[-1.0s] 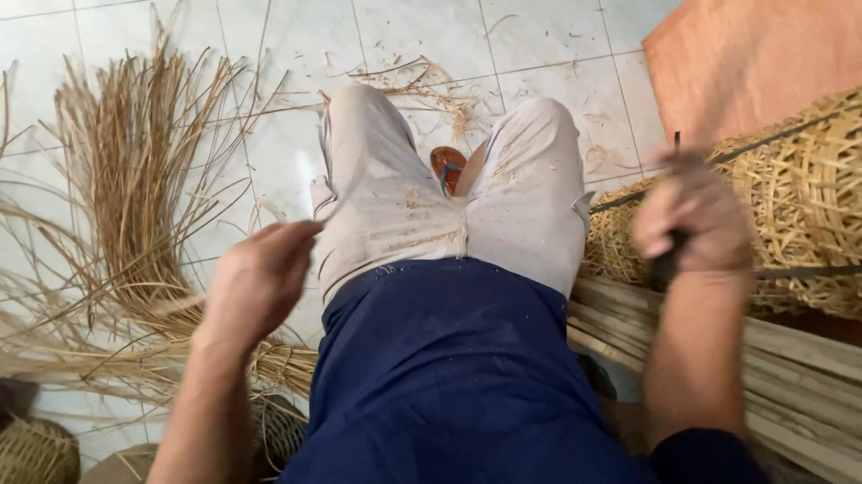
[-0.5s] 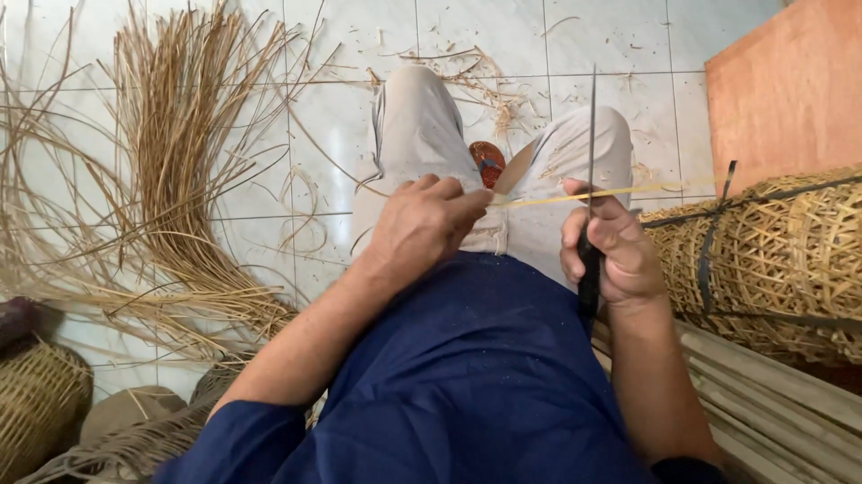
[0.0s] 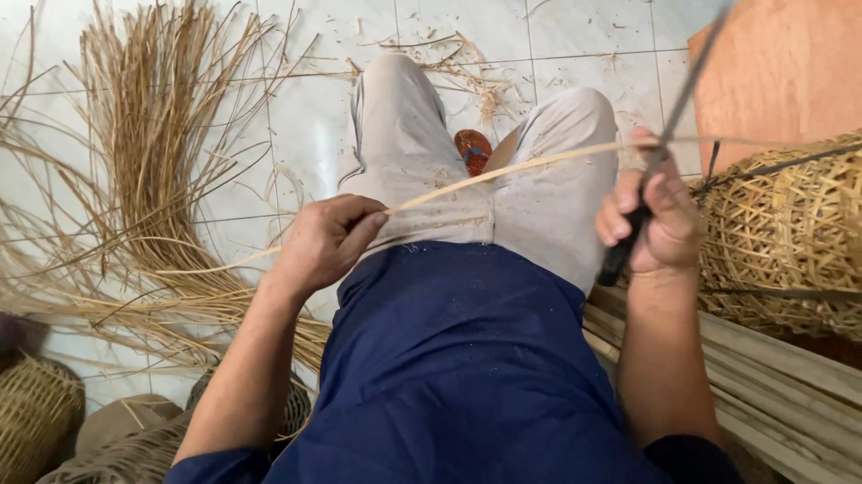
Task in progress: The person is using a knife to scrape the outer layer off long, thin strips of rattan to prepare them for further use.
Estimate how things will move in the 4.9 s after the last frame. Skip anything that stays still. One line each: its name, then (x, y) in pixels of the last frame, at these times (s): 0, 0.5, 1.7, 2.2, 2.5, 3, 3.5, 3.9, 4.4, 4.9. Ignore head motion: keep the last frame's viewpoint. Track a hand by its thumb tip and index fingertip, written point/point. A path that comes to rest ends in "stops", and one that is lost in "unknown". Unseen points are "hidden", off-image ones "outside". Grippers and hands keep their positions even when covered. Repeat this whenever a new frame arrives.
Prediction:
black-handled knife: (661, 145) (514, 201) (546, 179) (494, 171) (584, 162) (625, 138) (662, 106) (665, 124) (680, 122) (722, 133)
long thin rattan strip: (451, 187) (477, 213) (232, 230) (315, 183) (421, 187) (440, 182) (480, 175) (516, 185) (495, 160) (433, 173)
left hand: (380, 221)/(388, 216) (429, 239)/(448, 237) (324, 180)/(343, 161) (434, 199)/(440, 189) (356, 196)/(347, 195) (200, 213)/(194, 236) (262, 232)/(267, 237) (297, 240)/(283, 249) (291, 229)/(271, 235) (351, 229)/(345, 225)
right hand: (658, 175)/(641, 131) (526, 225)/(508, 183) (535, 224)/(524, 179) (496, 214)/(496, 199) (563, 187)/(567, 178) (604, 167)/(606, 155) (637, 133)/(645, 117) (647, 152)/(658, 138) (659, 145)/(668, 131) (684, 150)/(717, 109)

